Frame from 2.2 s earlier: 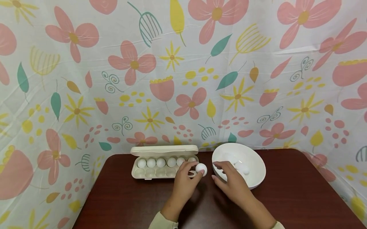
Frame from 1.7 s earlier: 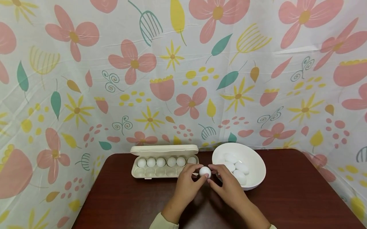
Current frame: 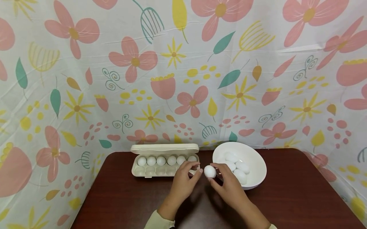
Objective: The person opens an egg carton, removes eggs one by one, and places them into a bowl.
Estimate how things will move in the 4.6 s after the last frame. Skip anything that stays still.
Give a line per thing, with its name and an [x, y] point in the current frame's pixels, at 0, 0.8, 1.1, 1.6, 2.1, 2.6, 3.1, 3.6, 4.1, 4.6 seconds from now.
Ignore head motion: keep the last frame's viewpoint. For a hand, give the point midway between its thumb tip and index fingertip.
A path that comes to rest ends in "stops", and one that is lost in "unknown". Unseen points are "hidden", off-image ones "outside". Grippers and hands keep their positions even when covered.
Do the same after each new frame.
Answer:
white egg: [210, 172] [224, 168] [232, 168] [240, 167] [244, 168] [248, 170] [249, 170] [249, 172] [247, 172] [246, 172]
left hand: [207, 167] [194, 164] [188, 161] [184, 159] [182, 159] [181, 159] stops
right hand: [215, 172] [230, 168] [237, 168] [246, 167] [251, 169] [253, 172] stops

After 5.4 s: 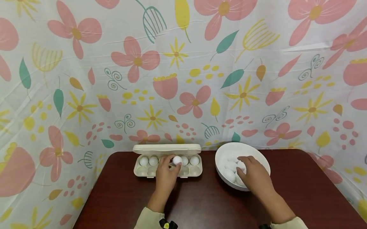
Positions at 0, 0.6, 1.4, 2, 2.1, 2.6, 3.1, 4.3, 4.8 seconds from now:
white egg: [177, 160] [186, 165] [200, 173] [203, 176] [203, 176] [206, 176] [215, 175] [225, 161] [224, 162]
left hand: [184, 160] [194, 163] [207, 171] [211, 175] [212, 175] [212, 174] [197, 165] [174, 158] [171, 158]
right hand: [244, 164] [228, 169] [211, 176] [211, 177] [211, 178] [212, 178] [221, 175] [231, 161] [230, 162]

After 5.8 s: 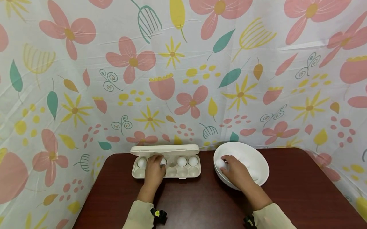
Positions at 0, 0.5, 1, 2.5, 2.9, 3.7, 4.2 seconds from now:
white egg: [163, 162] [163, 161] [163, 161] [178, 163] [184, 165] [195, 172] [197, 174]
left hand: [170, 161] [170, 160] [170, 160] [186, 160] [192, 163] [204, 169] [206, 171]
right hand: [228, 163] [228, 165] [227, 165] [221, 163] [217, 166] [207, 174] [206, 176]

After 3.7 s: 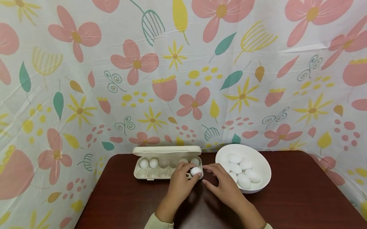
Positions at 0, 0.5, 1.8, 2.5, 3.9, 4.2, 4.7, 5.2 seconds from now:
white egg: [196, 172] [198, 174] [206, 173] [218, 163] [224, 157] stops
left hand: [205, 170] [207, 173] [210, 170] [193, 162] stops
right hand: [208, 175] [207, 177] [212, 174] [224, 163] [230, 156] stops

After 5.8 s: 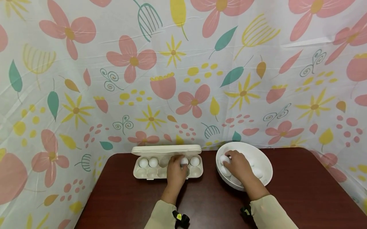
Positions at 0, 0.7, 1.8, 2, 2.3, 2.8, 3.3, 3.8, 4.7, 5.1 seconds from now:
white egg: [184, 162] [184, 161] [186, 162] [188, 163] [192, 166] [197, 169] [201, 173] [203, 175] [207, 175] [209, 173]
left hand: [191, 160] [191, 160] [194, 160] [196, 161] [199, 164] [205, 168] [209, 171] [212, 174] [212, 171] [204, 167]
right hand: [231, 159] [231, 157] [226, 159] [222, 162] [216, 168] [210, 175] [209, 176] [210, 177] [212, 176] [215, 174]

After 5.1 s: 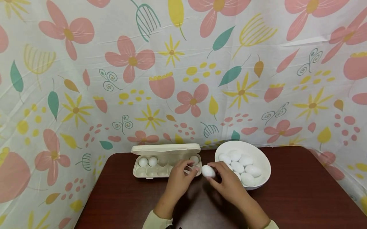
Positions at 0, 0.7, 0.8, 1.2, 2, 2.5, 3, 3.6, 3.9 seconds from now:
white egg: [208, 171] [214, 167] [215, 167] [223, 166] [238, 167] [245, 169] [250, 170] stops
left hand: [203, 165] [191, 160] [189, 160] [181, 158] [172, 159] [165, 159] [162, 160] stops
right hand: [214, 172] [220, 167] [221, 166] [229, 166] [245, 168] [251, 169] [257, 171] [259, 171] [260, 172]

